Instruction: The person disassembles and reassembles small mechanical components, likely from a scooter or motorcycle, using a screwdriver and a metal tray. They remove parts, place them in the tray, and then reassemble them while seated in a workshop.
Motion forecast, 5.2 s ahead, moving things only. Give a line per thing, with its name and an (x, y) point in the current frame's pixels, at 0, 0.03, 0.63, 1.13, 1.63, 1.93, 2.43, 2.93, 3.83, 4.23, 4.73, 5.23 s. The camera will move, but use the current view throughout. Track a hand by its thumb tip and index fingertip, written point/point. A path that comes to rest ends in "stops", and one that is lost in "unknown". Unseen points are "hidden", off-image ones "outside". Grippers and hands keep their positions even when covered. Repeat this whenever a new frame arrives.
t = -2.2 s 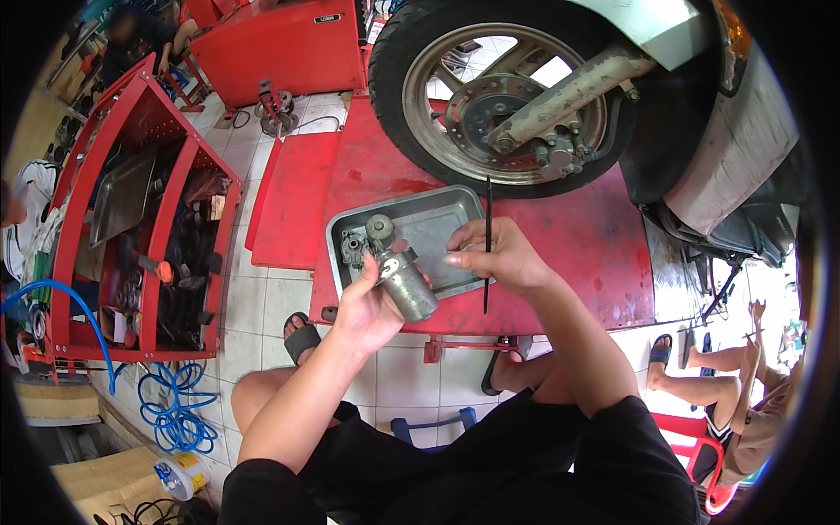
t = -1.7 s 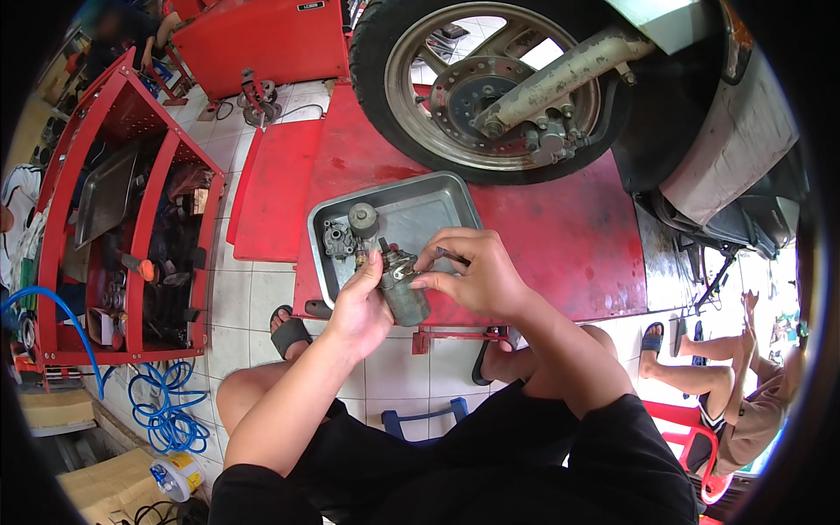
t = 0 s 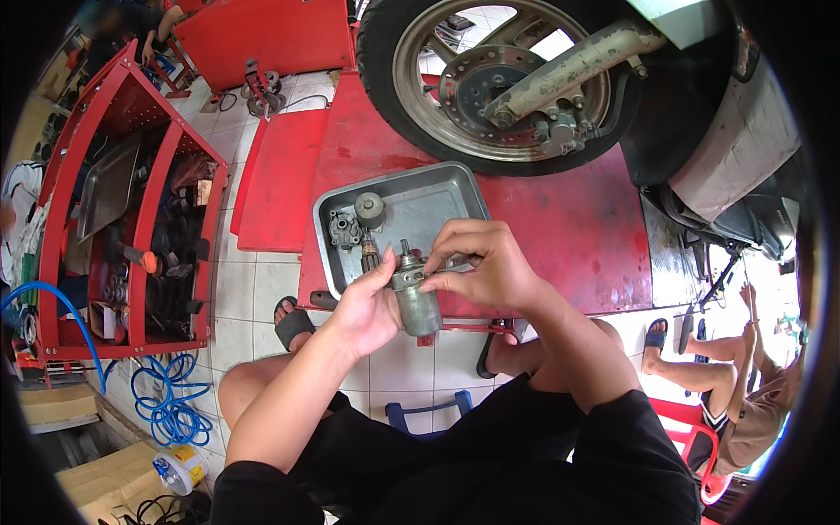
cylindrical metal starter motor: (416, 297) (416, 297) (416, 301) (416, 299) (393, 287) (396, 294) (399, 295) (399, 295) (399, 302) stops
long black screwdriver: (457, 262) (457, 263) (463, 267) (461, 259) (477, 214) (499, 224) (500, 240) (499, 246) (487, 250) (486, 254) (486, 255) (487, 269)
left hand: (386, 248)/(418, 255) (385, 248)/(418, 255) (384, 249)/(423, 258) (383, 248)/(418, 256) (360, 237)/(390, 250) (376, 246)/(394, 256) (381, 248)/(398, 256) (384, 247)/(398, 256) (386, 253)/(400, 261) (389, 255)/(402, 264) unknown
right hand: (428, 291)/(434, 265) (429, 289)/(435, 264) (430, 297)/(435, 270) (436, 280)/(437, 252) (481, 205)/(468, 199) (492, 228)/(478, 216) (485, 244)/(471, 245) (478, 251)/(464, 249) (455, 265)/(450, 236) (455, 263)/(451, 245) (456, 265)/(441, 240) (453, 275)/(440, 272)

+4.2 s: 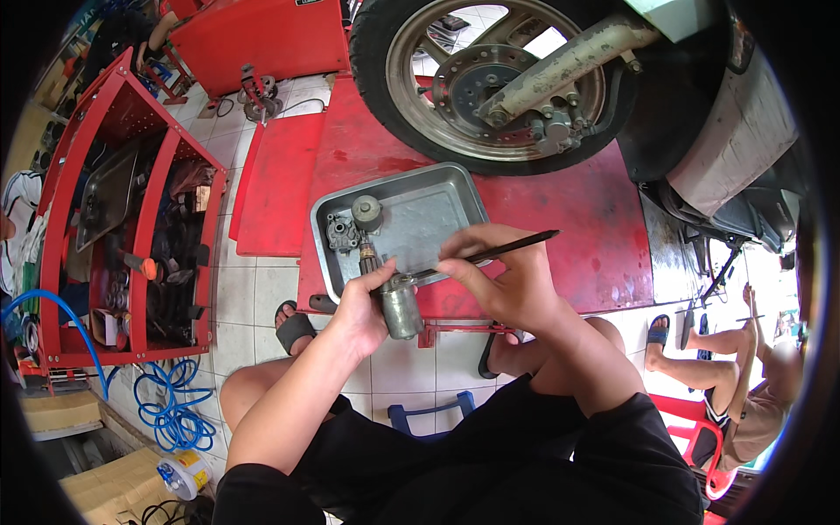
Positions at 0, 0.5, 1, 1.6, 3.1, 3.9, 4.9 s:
long black screwdriver: (483, 255) (482, 256) (484, 270) (485, 254) (447, 225) (420, 260) (421, 279)
right hand: (452, 265)/(447, 247) (453, 267)/(437, 242) (450, 277)/(436, 274) (451, 264)/(441, 265) (422, 271)/(428, 257) (408, 290)/(409, 274) (402, 294)/(406, 275)

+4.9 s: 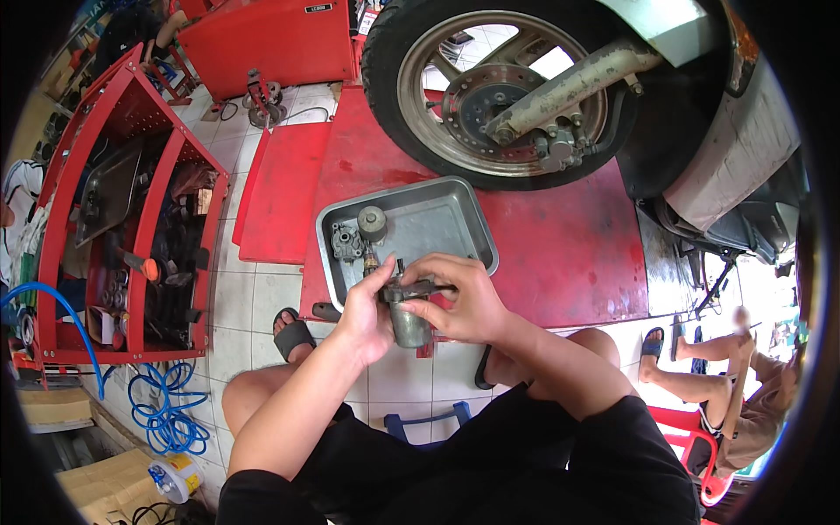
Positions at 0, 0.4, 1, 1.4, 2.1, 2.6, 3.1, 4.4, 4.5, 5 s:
cylindrical metal starter motor: (409, 314) (409, 314) (409, 314) (408, 306) (404, 311) (405, 314) (404, 315) (406, 313) (408, 310) (376, 283)
long black screwdriver: (425, 290) (426, 290) (426, 292) (461, 231) (491, 269) (487, 271) (486, 273) (489, 237) (473, 245) (428, 211)
left hand: (382, 254)/(415, 272) (381, 253)/(416, 273) (383, 253)/(414, 271) (384, 252)/(410, 270) (386, 257)/(403, 272) (388, 261)/(405, 272) (385, 263)/(404, 273) (390, 264)/(407, 273) (395, 260)/(411, 272) (355, 243)/(372, 246)
right hand: (406, 305)/(410, 286) (412, 301)/(410, 283) (412, 299)/(412, 282) (451, 257)/(441, 249) (473, 276)/(460, 270) (460, 281)/(454, 242) (459, 292)/(442, 259) (438, 287)/(455, 287) (460, 266)/(468, 274) (465, 228)/(454, 209)

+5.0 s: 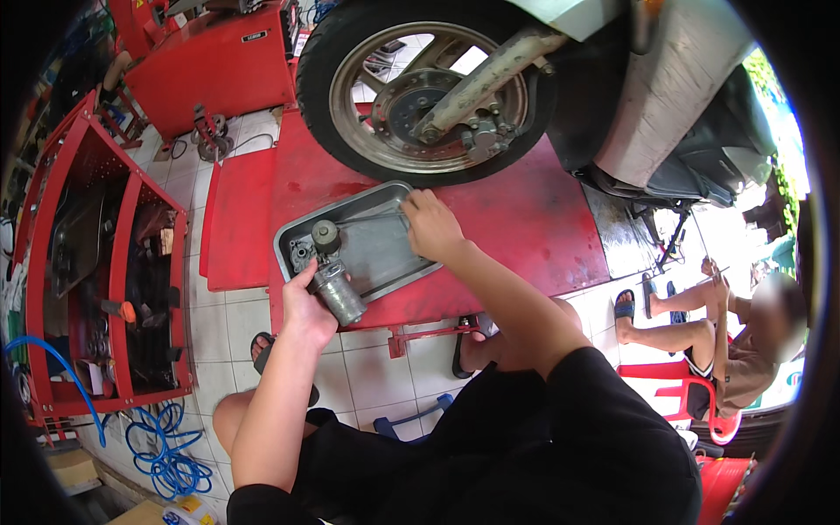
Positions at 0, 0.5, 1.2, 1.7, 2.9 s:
long black screwdriver: (377, 217) (398, 207) (400, 209) (411, 237) (413, 258)
left hand: (312, 257)/(328, 257) (312, 253)/(330, 255) (307, 253)/(332, 254) (321, 263)/(341, 267) (322, 263)/(342, 267)
right hand: (414, 227)/(401, 211) (438, 208)/(446, 207) (428, 173)/(416, 171) (426, 229)/(414, 224) (416, 256)/(410, 251)

